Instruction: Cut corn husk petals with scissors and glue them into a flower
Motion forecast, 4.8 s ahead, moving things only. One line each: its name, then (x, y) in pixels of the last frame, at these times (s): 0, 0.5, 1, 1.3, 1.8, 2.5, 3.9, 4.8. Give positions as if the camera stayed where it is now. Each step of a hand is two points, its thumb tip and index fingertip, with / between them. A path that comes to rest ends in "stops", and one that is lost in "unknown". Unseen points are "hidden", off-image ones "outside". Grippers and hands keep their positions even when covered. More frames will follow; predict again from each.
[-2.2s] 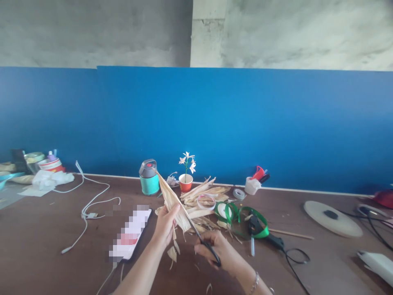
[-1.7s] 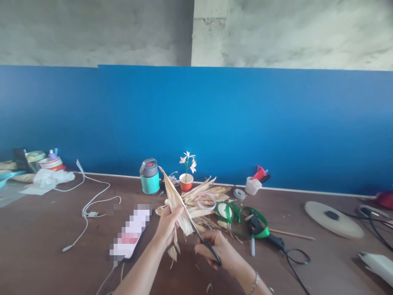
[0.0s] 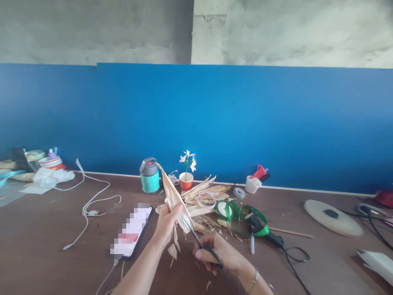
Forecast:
pale dried corn husk: (174, 200) (173, 200) (172, 201) (173, 202) (172, 202) (172, 203) (177, 209) (180, 212)
black-handled scissors: (200, 243) (201, 241) (204, 240) stops
left hand: (184, 204)/(180, 209) (181, 203)/(180, 206) (180, 203)/(179, 205) (182, 204)/(181, 206) (181, 204)/(181, 205) (182, 204)/(182, 204) (188, 209)/(186, 208) (189, 212)/(187, 210)
right hand: (195, 254)/(197, 258) (192, 251)/(199, 254) (194, 249)/(198, 250) (195, 251)/(197, 249) (196, 249)/(198, 248) (199, 245)/(199, 245) (198, 242)/(200, 241) (199, 244)/(200, 235)

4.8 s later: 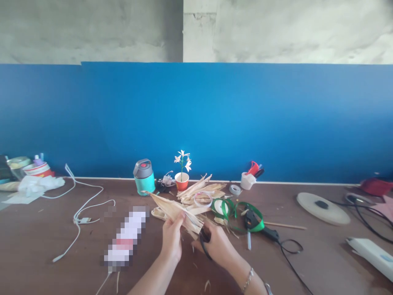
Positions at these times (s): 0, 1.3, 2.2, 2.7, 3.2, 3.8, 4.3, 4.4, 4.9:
pale dried corn husk: (176, 213) (167, 203) (178, 203) (178, 203) (178, 205) (178, 206) (177, 207) stops
left hand: (186, 212)/(183, 210) (176, 204)/(173, 204) (185, 208)/(185, 209) (184, 207)/(188, 202) unknown
right hand: (197, 244)/(198, 234) (193, 258)/(197, 242) (192, 245)/(196, 239) (196, 242)/(196, 241) (195, 246)/(196, 245) (194, 248)/(196, 247) stops

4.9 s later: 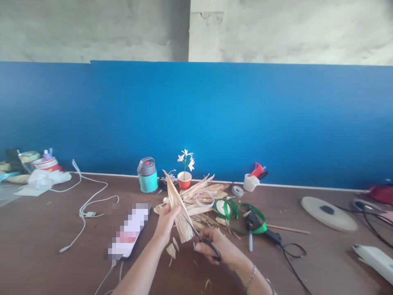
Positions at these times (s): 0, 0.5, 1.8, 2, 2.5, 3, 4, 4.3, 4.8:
pale dried corn husk: (177, 207) (172, 205) (172, 205) (178, 209) (182, 213) stops
black-handled scissors: (200, 238) (201, 236) (202, 235) (203, 232) (207, 235) (206, 234) (216, 221) (216, 220) (213, 224)
left hand: (182, 206)/(183, 206) (177, 201)/(175, 203) (176, 203)/(174, 203) (183, 206)/(180, 204) (187, 210)/(184, 207) (187, 210)/(184, 206) (187, 208)/(185, 206) (189, 210)/(187, 210) (194, 213)/(194, 212)
right hand: (194, 247)/(200, 247) (195, 246)/(197, 243) (198, 245)/(197, 242) (196, 242)/(198, 240) (196, 242)/(193, 232) (192, 238)/(192, 230) (206, 220)/(208, 216) (204, 223)/(209, 216) (204, 228)/(206, 219)

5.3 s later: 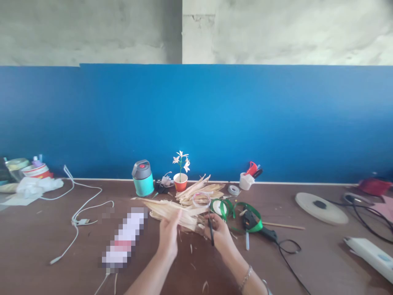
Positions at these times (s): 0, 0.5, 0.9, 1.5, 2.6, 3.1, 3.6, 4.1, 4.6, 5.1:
pale dried corn husk: (172, 212) (173, 208) (181, 205) (184, 202) (175, 200) stops
black-handled scissors: (211, 225) (211, 224) (209, 224) (212, 221) (200, 232) stops
left hand: (182, 211)/(182, 214) (183, 210)/(183, 214) (193, 217)/(195, 215) (192, 216)/(193, 214) (186, 212)/(186, 208) stops
right hand: (201, 227)/(205, 220) (201, 226)/(205, 217) (198, 226)/(202, 220) (200, 223)/(204, 218) (191, 237)/(194, 235) (190, 236)/(194, 235) (190, 234)/(194, 235) (190, 234)/(195, 237) stops

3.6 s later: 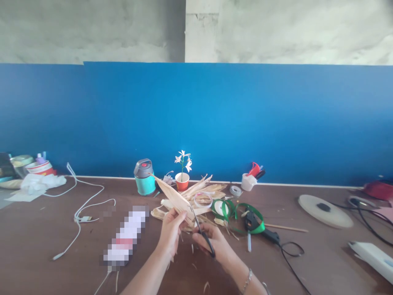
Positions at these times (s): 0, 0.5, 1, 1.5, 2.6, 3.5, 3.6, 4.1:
pale dried corn husk: (177, 202) (177, 202) (178, 202) (178, 200) (182, 200) (184, 197) stops

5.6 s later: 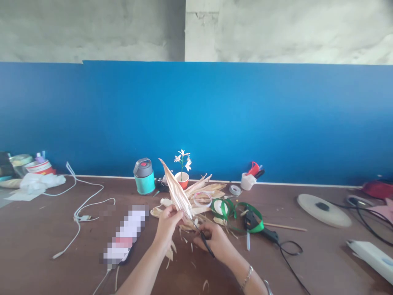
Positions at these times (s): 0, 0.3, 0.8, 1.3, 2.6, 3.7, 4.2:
pale dried corn husk: (178, 194) (178, 194) (177, 196) (177, 198) (179, 203) (180, 205) (178, 206)
left hand: (186, 211)/(183, 213) (186, 210)/(182, 213) (186, 211)/(184, 212) (188, 212)/(185, 211) (189, 212)/(189, 213) stops
right hand: (195, 242)/(197, 238) (197, 240)/(198, 238) (197, 239)/(198, 236) (197, 239)/(198, 236) (195, 241)/(196, 237) (192, 240)/(194, 234) (192, 238)/(192, 229)

